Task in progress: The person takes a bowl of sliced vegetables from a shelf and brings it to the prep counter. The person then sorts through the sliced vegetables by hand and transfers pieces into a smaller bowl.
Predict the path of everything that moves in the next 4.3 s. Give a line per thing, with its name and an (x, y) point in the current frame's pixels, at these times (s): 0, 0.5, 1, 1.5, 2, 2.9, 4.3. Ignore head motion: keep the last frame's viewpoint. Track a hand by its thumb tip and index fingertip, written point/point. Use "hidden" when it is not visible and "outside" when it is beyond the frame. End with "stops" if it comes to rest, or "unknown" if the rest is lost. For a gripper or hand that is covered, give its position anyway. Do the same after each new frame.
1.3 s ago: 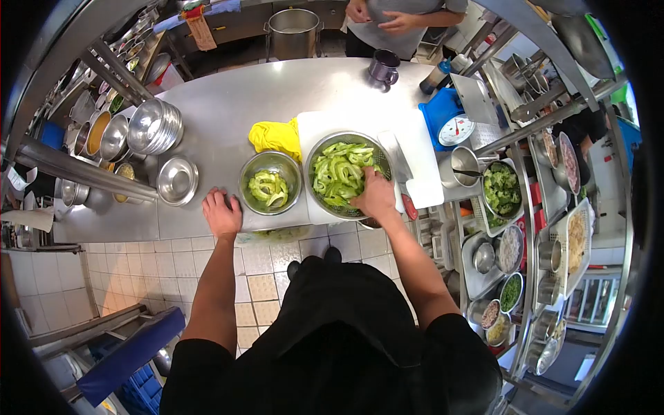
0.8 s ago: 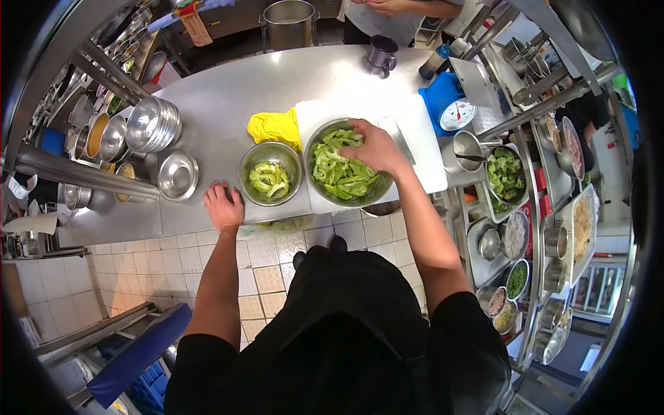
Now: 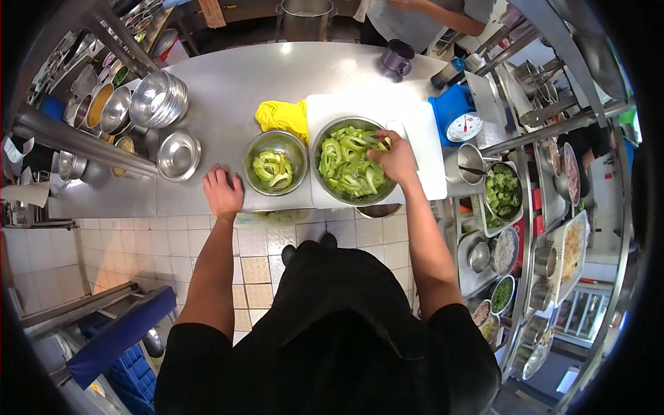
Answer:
right hand: (369, 153)/(379, 137) (374, 143)/(374, 129) (351, 155)/(362, 154) (356, 176)/(369, 151) (358, 141)/(364, 130) (365, 182)/(354, 170) (360, 174)/(362, 170)

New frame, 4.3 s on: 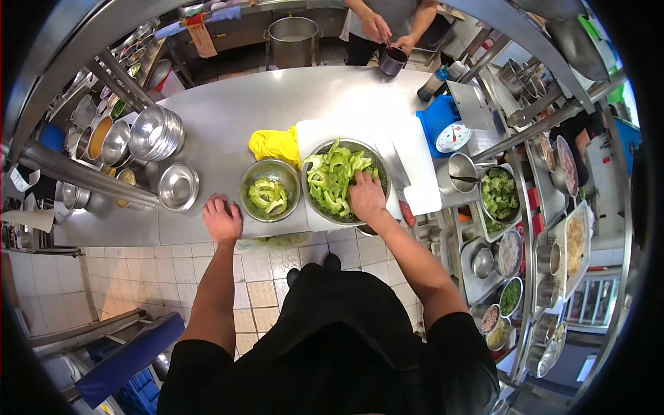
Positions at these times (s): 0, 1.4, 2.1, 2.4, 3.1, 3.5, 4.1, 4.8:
right hand: (352, 194)/(354, 190) (333, 184)/(357, 151) (361, 175)/(360, 161) (359, 178)/(364, 154) (356, 194)/(363, 183) (364, 185)/(364, 177) (364, 180)/(368, 172) (348, 177)/(359, 149)

